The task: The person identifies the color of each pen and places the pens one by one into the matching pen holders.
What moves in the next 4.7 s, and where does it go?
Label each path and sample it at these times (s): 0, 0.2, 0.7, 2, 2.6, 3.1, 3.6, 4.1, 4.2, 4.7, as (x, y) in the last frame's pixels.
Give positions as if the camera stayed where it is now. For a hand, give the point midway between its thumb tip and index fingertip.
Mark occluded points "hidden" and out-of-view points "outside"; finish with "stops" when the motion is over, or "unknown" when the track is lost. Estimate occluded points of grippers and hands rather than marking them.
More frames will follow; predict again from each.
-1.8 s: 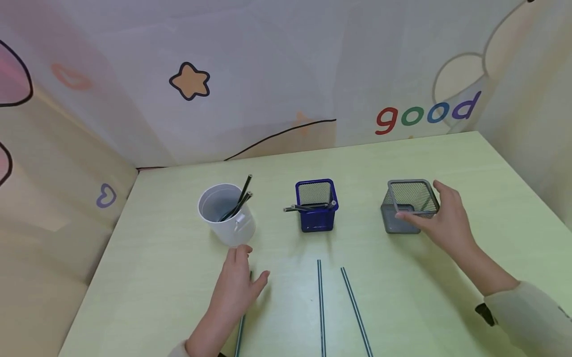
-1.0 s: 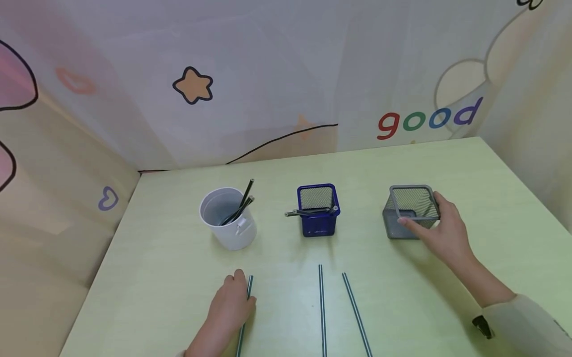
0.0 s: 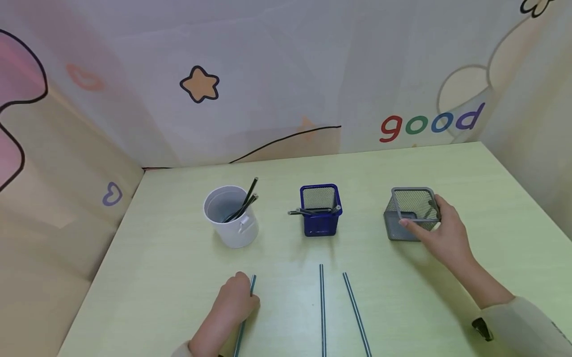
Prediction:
teal pencil: (244, 321) (244, 322) (244, 321) (254, 302) (258, 287) (262, 280) (269, 270) (280, 263) (281, 262) (288, 259)
left hand: (254, 286) (255, 286) (256, 284) (269, 260) (264, 256) (268, 255) (273, 257) (282, 256) (283, 257) (287, 258)

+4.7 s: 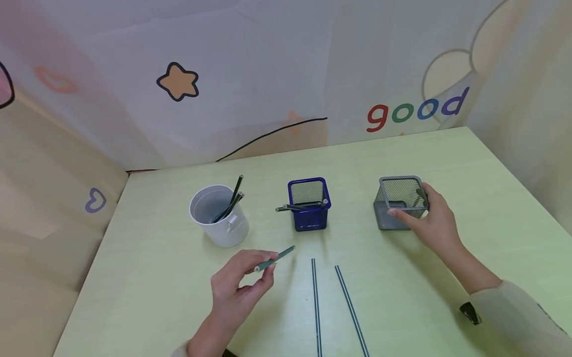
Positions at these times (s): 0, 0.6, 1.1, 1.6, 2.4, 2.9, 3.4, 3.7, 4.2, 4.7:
teal pencil: (276, 258) (295, 256) (308, 256) (317, 254) (333, 241) (349, 231) (360, 217) (375, 209) (395, 206) (399, 193)
left hand: (275, 257) (293, 257) (306, 258) (316, 254) (330, 240) (346, 231) (357, 217) (371, 210) (389, 204) (396, 191)

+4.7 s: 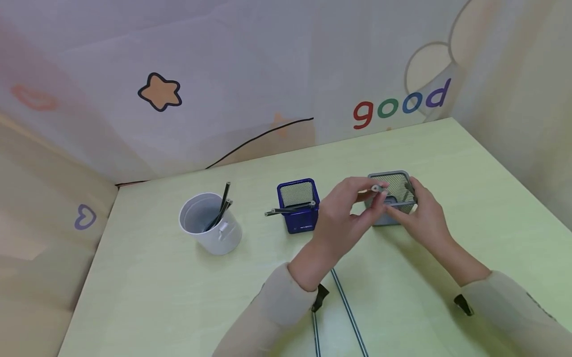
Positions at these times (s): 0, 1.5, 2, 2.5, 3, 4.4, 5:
left hand: (379, 189) (379, 184) (375, 189) (374, 189) (374, 191) (369, 203) (357, 218)

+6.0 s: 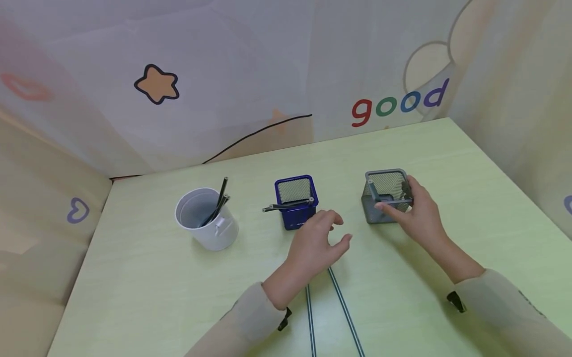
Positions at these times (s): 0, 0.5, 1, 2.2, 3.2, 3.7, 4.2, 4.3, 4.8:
teal pencil: (310, 308) (310, 308) (310, 308) (310, 308) (309, 308) (303, 308) (300, 309) stops
left hand: (346, 227) (338, 235) (331, 241) (309, 258) (307, 268) (306, 274) stops

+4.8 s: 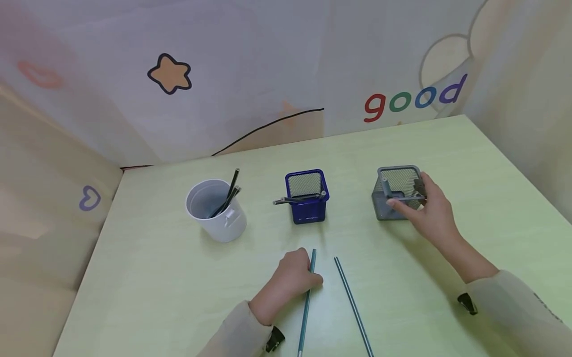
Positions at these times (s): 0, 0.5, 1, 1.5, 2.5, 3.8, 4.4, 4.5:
teal pencil: (307, 303) (306, 302) (306, 301) (308, 300) (308, 294) (309, 292) stops
left hand: (314, 270) (313, 268) (313, 268) (318, 269) (318, 262) (318, 260) (324, 257) (325, 257)

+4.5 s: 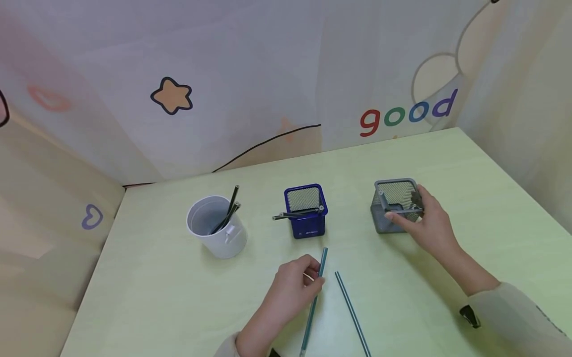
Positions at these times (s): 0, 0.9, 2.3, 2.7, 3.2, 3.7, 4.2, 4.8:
teal pencil: (314, 304) (320, 288) (330, 256) (333, 248) (335, 236) (342, 222) (348, 208) (358, 199)
left hand: (325, 270) (328, 258) (330, 241) (331, 237) (332, 228) (336, 218) (342, 205) (349, 196)

